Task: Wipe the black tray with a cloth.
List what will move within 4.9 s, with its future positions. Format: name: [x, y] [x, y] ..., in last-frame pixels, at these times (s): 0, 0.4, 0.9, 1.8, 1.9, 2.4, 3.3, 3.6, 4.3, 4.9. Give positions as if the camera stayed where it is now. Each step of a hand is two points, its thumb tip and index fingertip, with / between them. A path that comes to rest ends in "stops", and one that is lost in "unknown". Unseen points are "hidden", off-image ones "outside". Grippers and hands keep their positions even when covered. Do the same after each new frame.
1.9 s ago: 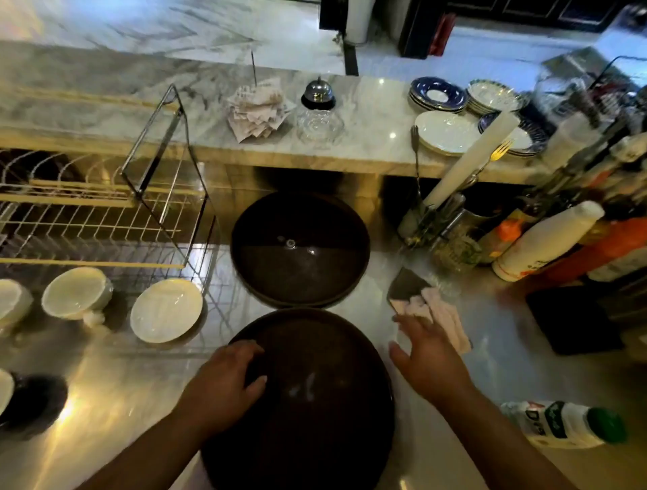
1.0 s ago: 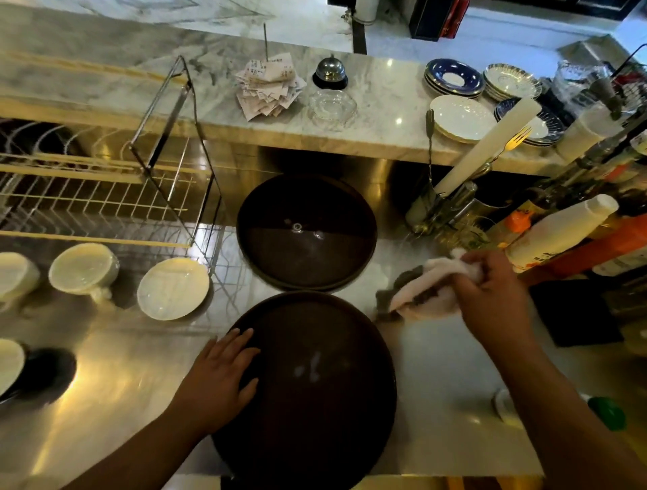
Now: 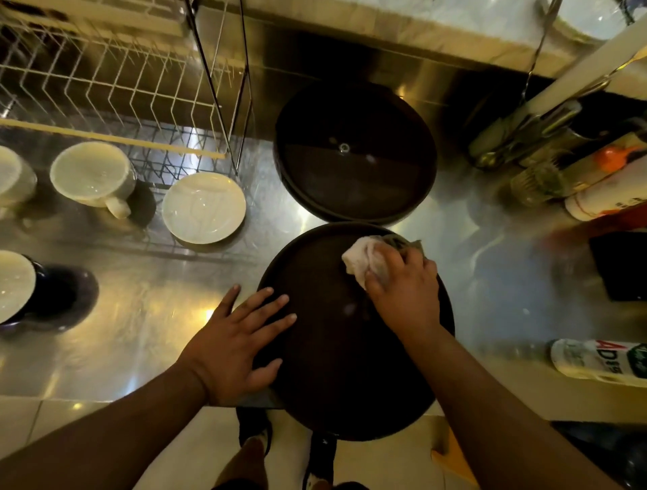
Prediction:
grey and white cloth: [374, 259] [374, 256] [374, 257] [379, 300] [360, 273] [344, 320] [313, 295] [361, 368] [348, 260] [391, 357]
right hand: [372, 273]/[382, 248] [373, 266]/[379, 248] [379, 261]/[380, 252] [382, 281]/[385, 262] [360, 266]/[369, 236] [340, 348]/[335, 334] [297, 317]/[295, 309] [365, 403]/[356, 396] [351, 270]/[346, 257] [358, 392]/[356, 379]

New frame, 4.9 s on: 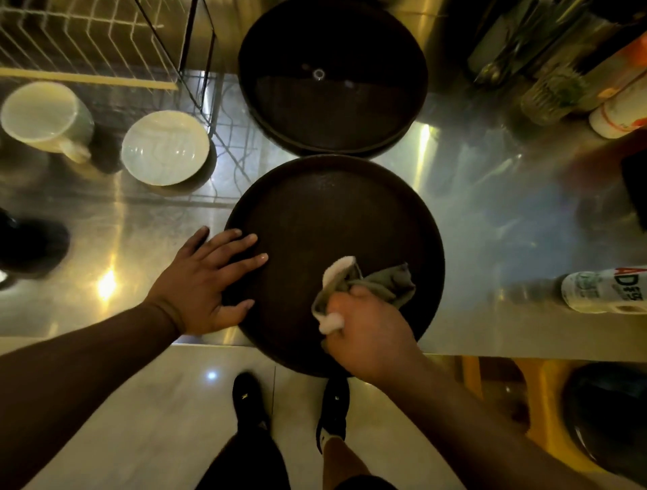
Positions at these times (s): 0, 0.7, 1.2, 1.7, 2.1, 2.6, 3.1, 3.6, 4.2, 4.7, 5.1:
grey and white cloth: [359, 288] [314, 211] [258, 219] [259, 277] [340, 327] [367, 299] [405, 172] [412, 19] [296, 59] [350, 96] [320, 28]
left hand: [249, 301]/[259, 255] [233, 276]/[236, 233] [226, 270]/[232, 237] [224, 268]/[234, 238] [222, 266]/[231, 236] [225, 270]/[234, 232] [294, 153]/[285, 110] [290, 123]/[284, 102] [288, 128]/[282, 110] stops
right hand: [329, 328]/[329, 315] [311, 189]/[319, 168] [244, 263]/[246, 233] [264, 332]/[250, 316] [365, 363]/[346, 358] [388, 293]/[377, 291] [434, 151]/[417, 140] [431, 1]/outside [309, 71]/[302, 76] [365, 86]/[358, 86] [336, 33]/[327, 21]

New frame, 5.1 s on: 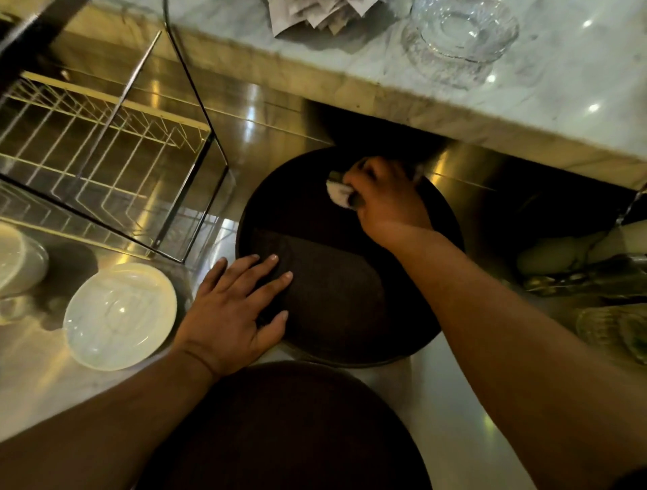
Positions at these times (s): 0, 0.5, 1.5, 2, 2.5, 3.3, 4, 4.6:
grey and white cloth: [347, 189] [405, 286] [376, 213] [250, 249] [358, 324] [324, 280] [374, 188] [250, 222]
left hand: [280, 313]/[282, 273] [281, 312]/[281, 273] [270, 302]/[254, 255] [268, 304]/[253, 257] [271, 304]/[259, 258] [269, 307]/[257, 261] [269, 308]/[260, 261] [267, 307]/[252, 270]
right hand: [365, 200]/[357, 182] [401, 314]/[393, 298] [389, 188]/[400, 174] [270, 269]/[267, 243] [393, 330]/[389, 326] [327, 310]/[324, 291] [384, 176]/[389, 164] [261, 252]/[255, 238]

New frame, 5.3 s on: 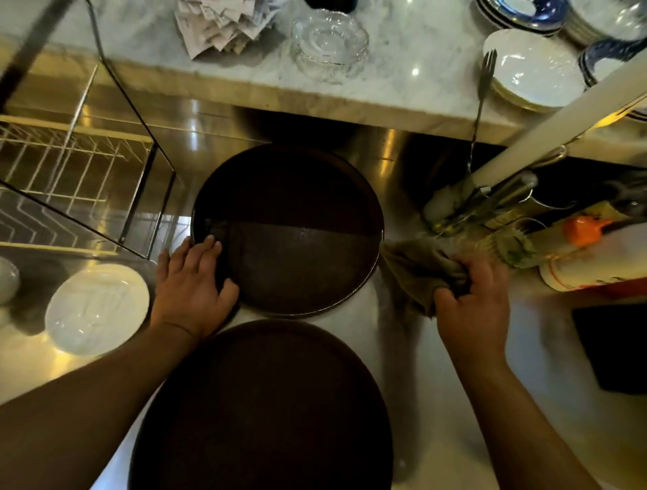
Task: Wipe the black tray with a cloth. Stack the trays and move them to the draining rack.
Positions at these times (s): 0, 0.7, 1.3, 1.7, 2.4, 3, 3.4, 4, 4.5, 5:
grey and white cloth: [425, 271] [425, 321] stops
round black tray: [288, 230] [287, 233] [292, 233] [304, 257] [285, 361] [261, 476] outside outside outside outside
left hand: [230, 280]/[213, 246] [231, 277]/[208, 238] [205, 260]/[198, 242] [199, 301]/[190, 271] [151, 409]/[140, 372] outside/[112, 487] outside outside outside outside
right hand: [439, 288]/[451, 260] [354, 268]/[377, 238] [381, 262]/[384, 246] [399, 293]/[405, 269] [407, 413]/[415, 376] outside outside outside outside outside

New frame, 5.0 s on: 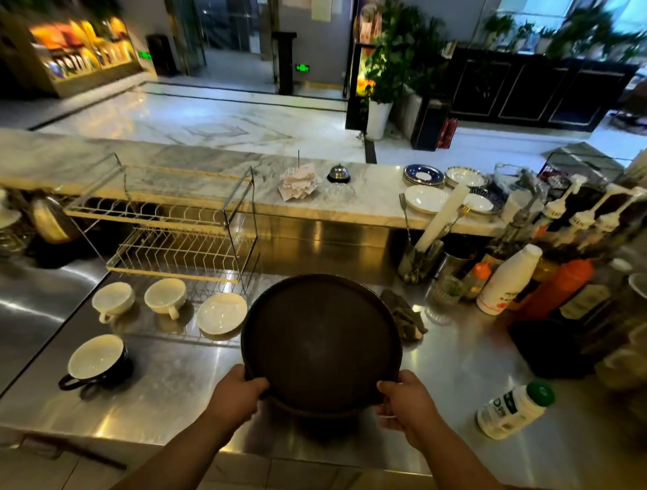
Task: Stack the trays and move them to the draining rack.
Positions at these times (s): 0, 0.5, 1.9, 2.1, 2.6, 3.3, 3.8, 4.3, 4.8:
round black tray: [321, 345] [325, 290] [208, 217] [207, 207] [195, 180] [149, 180] [152, 190] [155, 195] [151, 192]
left hand: [265, 383]/[260, 378] [263, 324]/[257, 322] [124, 245]/[121, 246] [129, 230]/[126, 231] [124, 201]/[120, 201] [78, 195]/[77, 193] [88, 206]/[86, 205] [94, 212]/[86, 210] [85, 202]/[88, 215]
right hand: [384, 384]/[385, 379] [394, 323]/[395, 317] [266, 243]/[270, 241] [263, 229]/[267, 225] [249, 202]/[253, 203] [192, 203]/[196, 201] [190, 211]/[194, 208] [193, 217]/[196, 215] [183, 210]/[199, 211]

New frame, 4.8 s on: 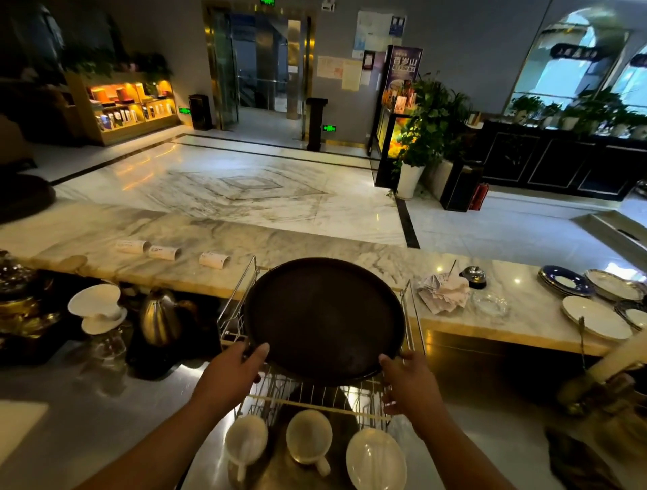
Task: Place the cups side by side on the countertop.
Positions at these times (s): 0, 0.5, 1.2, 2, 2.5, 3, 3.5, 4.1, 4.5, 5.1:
white cup: [247, 439] [247, 439] [248, 440] [284, 423] [361, 448] [438, 473] [443, 448] [433, 402] [416, 377] [401, 366]
white cup: [309, 436] [309, 436] [310, 439] [358, 428] [439, 456] [520, 477] [513, 462] [487, 418] [462, 388] [437, 372]
left hand: [265, 342]/[261, 355] [253, 454]/[234, 419] [250, 470]/[248, 480] [270, 444]/[276, 458] [357, 468]/[363, 481] outside [439, 463]/[449, 481] [434, 418]/[442, 427] [418, 390]/[427, 399] [407, 380]/[408, 386]
right hand: [383, 357]/[395, 355] [348, 456]/[361, 421] [320, 467]/[318, 472] [375, 458]/[365, 474] outside outside outside [515, 446]/[505, 453] [480, 407]/[471, 412] [450, 389]/[442, 394]

